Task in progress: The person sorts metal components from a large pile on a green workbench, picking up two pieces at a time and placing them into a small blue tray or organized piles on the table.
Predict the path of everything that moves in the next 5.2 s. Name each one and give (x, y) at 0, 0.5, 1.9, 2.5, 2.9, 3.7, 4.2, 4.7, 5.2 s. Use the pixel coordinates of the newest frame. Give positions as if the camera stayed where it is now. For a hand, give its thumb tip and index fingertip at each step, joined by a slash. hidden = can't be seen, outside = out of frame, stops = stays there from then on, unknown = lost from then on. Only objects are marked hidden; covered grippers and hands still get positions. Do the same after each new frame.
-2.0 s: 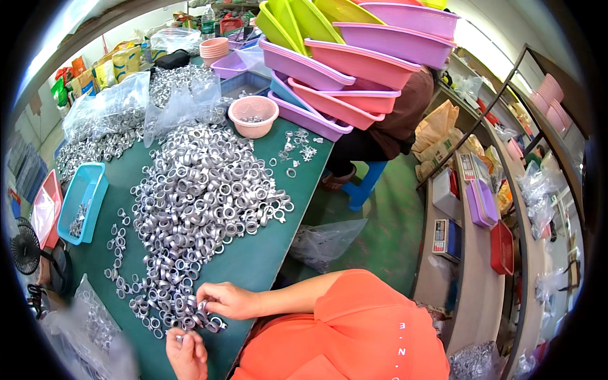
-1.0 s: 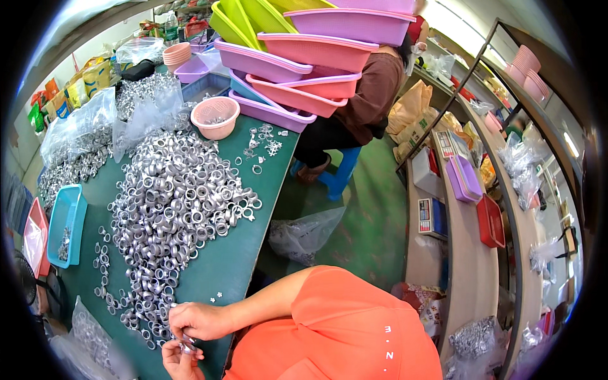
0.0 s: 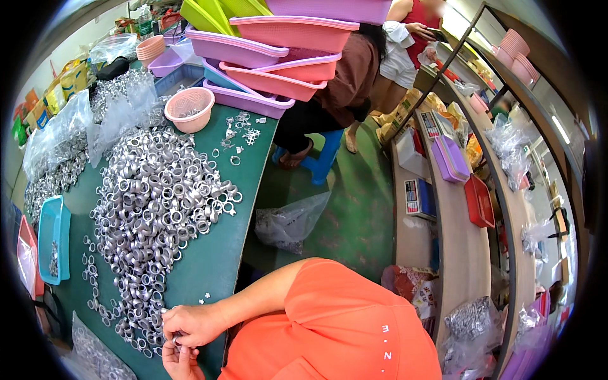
silver metal ring: hidden hidden (186, 357) (182, 375) (179, 369) outside outside stops
left hand: (183, 346)/(176, 338) (179, 345)/(171, 338) (198, 355)/(175, 353) (182, 375)/(167, 366) (177, 370)/(165, 358) (181, 373)/(183, 376) (196, 343)/(188, 347) (186, 365)/(184, 368) (183, 352)/(177, 352)
right hand: (181, 341)/(177, 338) (182, 332)/(178, 329) (187, 326)/(183, 327) (198, 324)/(192, 322) (195, 331)/(182, 331) (172, 336)/(172, 333) (170, 328)/(166, 323) (159, 309)/(156, 309) (180, 330)/(172, 326)

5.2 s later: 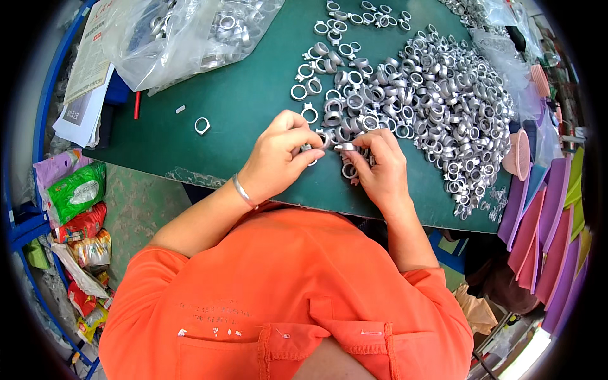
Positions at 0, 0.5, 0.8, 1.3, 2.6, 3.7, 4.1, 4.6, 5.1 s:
silver metal ring: (276, 158) (287, 163) (294, 167) (183, 79) hidden hidden hidden hidden hidden
silver metal ring: (321, 141) (328, 159) (329, 161) (215, 50) hidden hidden hidden hidden hidden
silver metal ring: (346, 147) (349, 162) (343, 165) (346, 161) (368, 168) hidden hidden hidden hidden
silver metal ring: hidden hidden hidden hidden (311, 164) hidden hidden (303, 118) (313, 111)
left hand: (318, 153)/(318, 145) (314, 173)/(315, 161) (326, 174)/(324, 151) (224, 62)/(205, 40) (308, 158)/(314, 139) (319, 160)/(330, 155) (322, 99)/(323, 108) (308, 110)/(310, 105) (312, 108)/(322, 107)
right hand: (349, 151)/(358, 143) (351, 161)/(344, 152) (341, 164)/(334, 155) (348, 158)/(345, 151) (375, 163)/(360, 148) (335, 157)/(323, 149) (330, 173)/(342, 140) (321, 171)/(327, 140) (316, 165)/(329, 131)

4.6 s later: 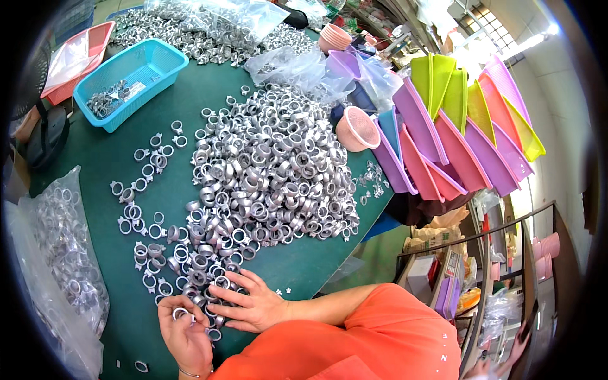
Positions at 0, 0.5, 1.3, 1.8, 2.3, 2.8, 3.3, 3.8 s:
silver metal ring: hidden hidden hidden hidden hidden (230, 367) (244, 361) hidden
silver metal ring: hidden hidden hidden hidden hidden (236, 351) (261, 357) hidden
left hand: (179, 308)/(176, 301) (179, 307)/(183, 294) (174, 304)/(185, 299) (185, 335)/(197, 328) (217, 351)/(211, 343) (237, 367)/(223, 364) (245, 362)/(239, 358) (220, 337)/(218, 332)
right hand: (229, 322)/(210, 307) (221, 320)/(204, 300) (197, 307)/(185, 289) (213, 348)/(202, 336) (222, 336)/(214, 322) (244, 355)/(231, 348) (259, 354)/(252, 358) (252, 328)/(246, 319)

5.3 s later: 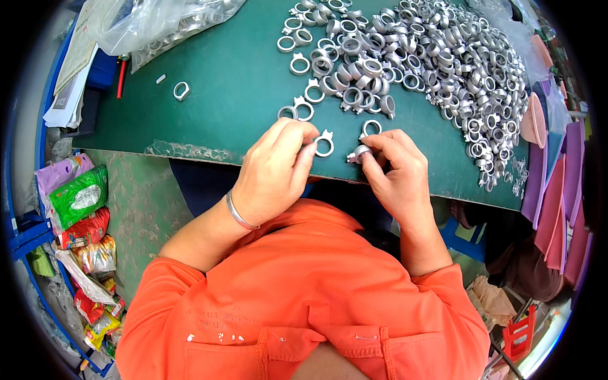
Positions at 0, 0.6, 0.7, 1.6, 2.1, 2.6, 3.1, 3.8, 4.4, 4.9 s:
silver metal ring: (323, 144) (325, 153) (324, 153) (292, 144) (273, 140) hidden hidden hidden hidden hidden
silver metal ring: (371, 128) (371, 128) (371, 128) (371, 131) (355, 139) hidden hidden hidden hidden hidden
silver metal ring: (287, 114) (287, 114) (287, 114) (287, 114) (303, 136) (264, 122) (265, 133) (266, 152) hidden hidden
silver metal ring: (303, 110) (303, 110) (303, 110) (303, 110) (303, 110) (303, 110) (301, 119) (280, 135) hidden hidden
silver metal ring: (314, 92) (314, 92) (314, 92) (314, 92) (314, 92) (314, 92) (335, 123) (404, 144) hidden hidden
silver metal ring: hidden hidden hidden hidden hidden hidden hidden hidden (325, 123) (312, 134)
silver metal ring: hidden hidden hidden hidden hidden hidden hidden hidden (360, 128) (345, 142)
left hand: (308, 147)/(313, 133) (320, 168)/(326, 141) (321, 169)/(326, 141) (283, 123)/(277, 98) (297, 144)/(300, 124) (290, 126)/(291, 123) (305, 132)/(294, 111) (289, 133)/(303, 123) (319, 138)/(315, 129) (308, 147)/(311, 123)
right hand: (369, 153)/(369, 141) (356, 164)/(364, 139) (355, 165)/(364, 139) (376, 143)/(375, 124) (359, 146)/(350, 123) (330, 112)/(328, 103) (333, 142)/(348, 119) (403, 134)/(389, 115) (355, 144)/(367, 133) (349, 156)/(355, 131)

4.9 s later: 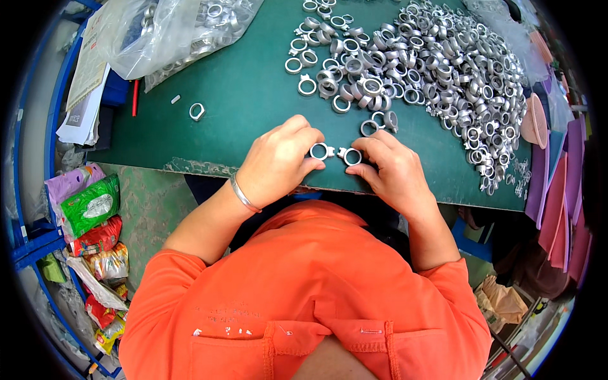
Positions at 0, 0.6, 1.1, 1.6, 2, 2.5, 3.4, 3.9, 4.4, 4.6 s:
silver metal ring: (320, 151) (313, 160) (303, 212) hidden hidden hidden hidden hidden hidden hidden
silver metal ring: (351, 157) (408, 153) hidden hidden hidden hidden hidden hidden hidden hidden
silver metal ring: (370, 128) (370, 128) (370, 128) (376, 145) (416, 164) (413, 153) (408, 137) (400, 155) hidden hidden
silver metal ring: hidden hidden hidden hidden hidden hidden (343, 142) (327, 147) (323, 143) (322, 146)
silver metal ring: hidden hidden hidden hidden hidden (347, 133) (381, 140) (382, 151) (392, 161) hidden
left hand: (317, 163)/(319, 141) (295, 163)/(318, 145) (290, 183)/(312, 197) (278, 143)/(289, 138) (298, 210)/(309, 200) (322, 137)/(325, 126) (345, 160)/(346, 137) (330, 149)/(332, 137) (323, 141)/(319, 126) (323, 140)/(319, 128)
right hand: (355, 170)/(359, 146) (430, 149)/(411, 135) (327, 173)/(330, 160) (385, 146)/(380, 131) (415, 151)/(406, 126) (353, 149)/(361, 131) (388, 138)/(394, 125) (375, 161)/(383, 139) (392, 142)/(388, 136) (346, 144)/(361, 137)

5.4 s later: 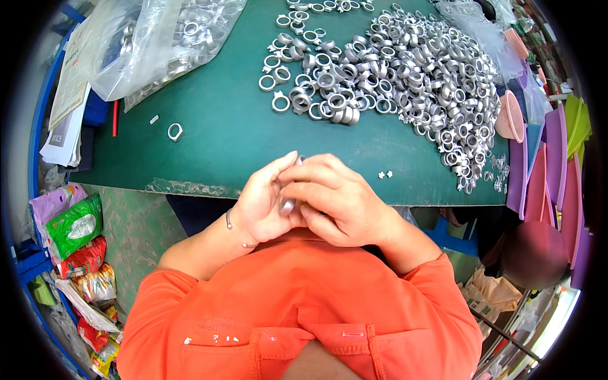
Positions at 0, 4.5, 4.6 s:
right hand: (314, 193)/(299, 183) (300, 55)/(295, 53) (309, 64)/(304, 62)

